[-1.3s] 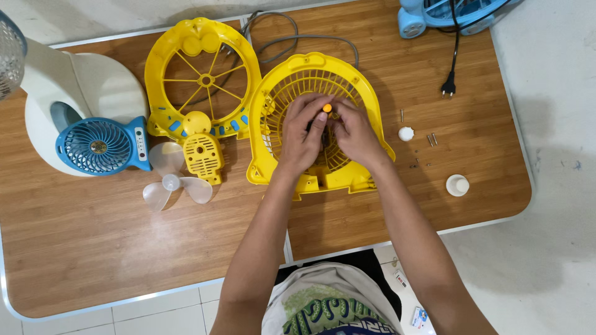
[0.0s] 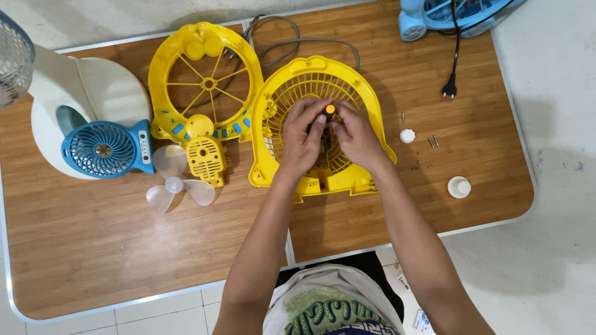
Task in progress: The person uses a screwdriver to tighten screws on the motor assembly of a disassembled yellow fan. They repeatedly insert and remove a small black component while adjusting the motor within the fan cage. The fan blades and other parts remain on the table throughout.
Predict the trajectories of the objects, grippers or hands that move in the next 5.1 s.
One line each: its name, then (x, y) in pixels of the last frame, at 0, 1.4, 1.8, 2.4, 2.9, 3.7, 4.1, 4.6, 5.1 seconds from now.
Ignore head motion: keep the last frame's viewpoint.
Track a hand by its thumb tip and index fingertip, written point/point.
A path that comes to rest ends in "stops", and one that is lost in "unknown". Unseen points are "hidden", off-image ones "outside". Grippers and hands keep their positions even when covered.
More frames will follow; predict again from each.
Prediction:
black and orange screwdriver: (330, 113) (330, 116) (325, 112) (315, 110) (313, 109) (294, 104) (288, 102) (295, 102) (299, 102)
left hand: (323, 118)/(330, 100) (334, 124)/(322, 108) (327, 121)/(325, 102) (320, 116)/(314, 100) (318, 115)/(311, 100) (299, 108)/(290, 98) (295, 105)/(285, 96) (302, 106)/(291, 96) (305, 107)/(295, 95)
right hand: (331, 124)/(325, 103) (331, 126)/(334, 109) (337, 126)/(323, 106) (328, 129)/(327, 121) (327, 129)/(330, 125) (327, 132)/(333, 123) (329, 127)/(330, 122) (326, 131)/(333, 124) (324, 133)/(324, 121)

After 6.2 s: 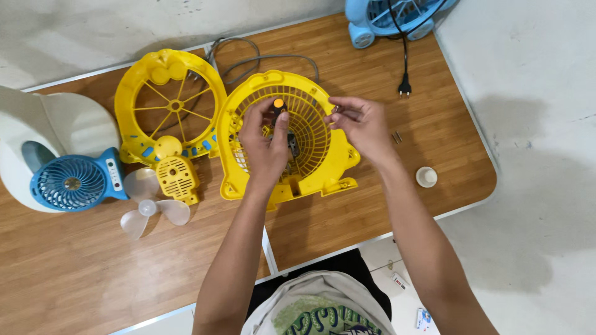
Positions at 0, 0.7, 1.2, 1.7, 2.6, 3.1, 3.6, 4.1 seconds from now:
black and orange screwdriver: (278, 109) (381, 95) (371, 95) (318, 87) (276, 124) (277, 126) (240, 138) (184, 192)
small black plastic component: (286, 136) (286, 136) (286, 136) (287, 134) (290, 131) (290, 128) (257, 129) (204, 181)
long silver screw: (336, 109) (388, 107) (380, 109) stops
left hand: (284, 114)/(276, 101) (385, 102)/(378, 88) (376, 101)/(368, 89) (321, 91)/(314, 82) (271, 134)/(272, 133) (277, 135)/(270, 127) (245, 147)/(240, 130) (190, 199)/(182, 186)
right hand: (333, 117)/(330, 101) (389, 106)/(391, 99) (382, 108)/(385, 103) (366, 85)/(365, 78) (301, 132)/(294, 124) (298, 126)/(295, 117) (255, 138)/(249, 128) (204, 191)/(199, 183)

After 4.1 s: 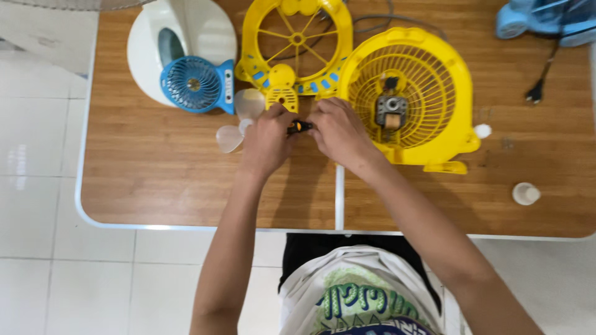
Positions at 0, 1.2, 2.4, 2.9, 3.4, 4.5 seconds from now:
black and orange screwdriver: (295, 128) (321, 100) (402, 94) (402, 81) (405, 81) (281, 100)
small black plastic component: (305, 126) hidden (308, 145) stops
round metal motor bracket: (392, 104) (392, 104) (408, 96) (412, 90) (413, 80) (289, 99)
left hand: (298, 136)/(296, 120) (324, 110)/(328, 89) (392, 98)/(397, 92) (398, 91)/(405, 68) (412, 102)/(410, 67) (292, 109)/(286, 90)
right hand: (312, 133)/(309, 124) (337, 108)/(334, 96) (415, 100)/(410, 92) (417, 87)/(417, 83) (412, 78)/(416, 78) (306, 109)/(295, 91)

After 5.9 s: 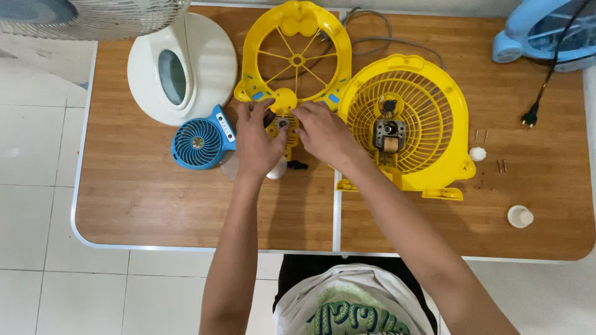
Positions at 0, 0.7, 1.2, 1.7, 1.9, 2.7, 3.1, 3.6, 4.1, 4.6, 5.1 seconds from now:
black and orange screwdriver: (269, 117) (399, 98) hidden hidden hidden (410, 82) (407, 91) (406, 95) (408, 94) (421, 91) (423, 91)
yellow fan cage with motor: (404, 125) (404, 125) (404, 125) (404, 125) (404, 125) (408, 135) stops
round metal motor bracket: (282, 123) (293, 129) stops
left hand: (284, 129)/(272, 100) (406, 103)/(407, 84) (384, 140)/(387, 125) (386, 146)/(389, 126) (386, 147)/(388, 126) (421, 88)/(418, 67) (417, 98)/(413, 77) (417, 102)/(413, 81) (416, 100)/(415, 78) (428, 99)/(427, 81) (428, 99)/(431, 79)
right hand: (299, 131)/(293, 112) (406, 127)/(405, 110) (413, 159)/(406, 123) (411, 160)/(406, 120) (409, 147)/(410, 119) (425, 132)/(409, 107) (425, 136)/(408, 110) (419, 143)/(410, 131) (428, 117)/(422, 106) (426, 104)/(421, 92) (423, 106)/(420, 94)

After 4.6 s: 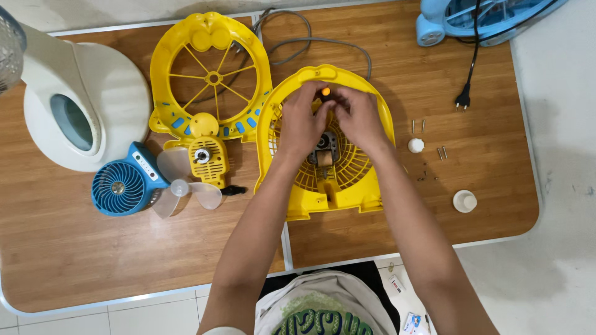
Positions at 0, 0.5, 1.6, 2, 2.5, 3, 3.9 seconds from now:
left hand: (332, 103)/(325, 85) (332, 103)/(327, 83) (334, 98)/(326, 89) (338, 100)/(322, 87) (329, 98)/(332, 82) (328, 93)/(326, 73) (328, 96)/(334, 78)

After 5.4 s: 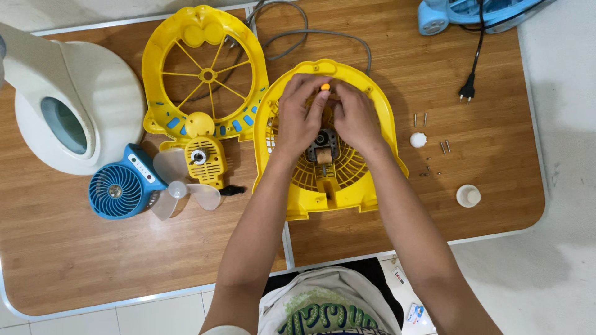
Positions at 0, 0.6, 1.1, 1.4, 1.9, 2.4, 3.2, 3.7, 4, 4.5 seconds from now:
black and orange screwdriver: (325, 89) (326, 91) (308, 101) (311, 110) (310, 110) (311, 110) (308, 109) (312, 113) (316, 110) (311, 107)
left hand: (325, 92)/(327, 77) (324, 99)/(328, 78) (308, 107)/(309, 87) (310, 118)/(310, 100) (310, 117)/(311, 100) (309, 117)/(310, 99) (304, 114)/(308, 96) (306, 113)/(320, 98) (310, 115)/(320, 100) (322, 113)/(306, 101)
right hand: (336, 102)/(329, 85) (335, 103)/(327, 83) (322, 121)/(320, 112) (322, 122)/(316, 112) (324, 123)/(316, 116) (327, 120)/(319, 119) (329, 121)/(319, 119) (324, 118)/(320, 100) (313, 121)/(316, 105) (326, 120)/(314, 106)

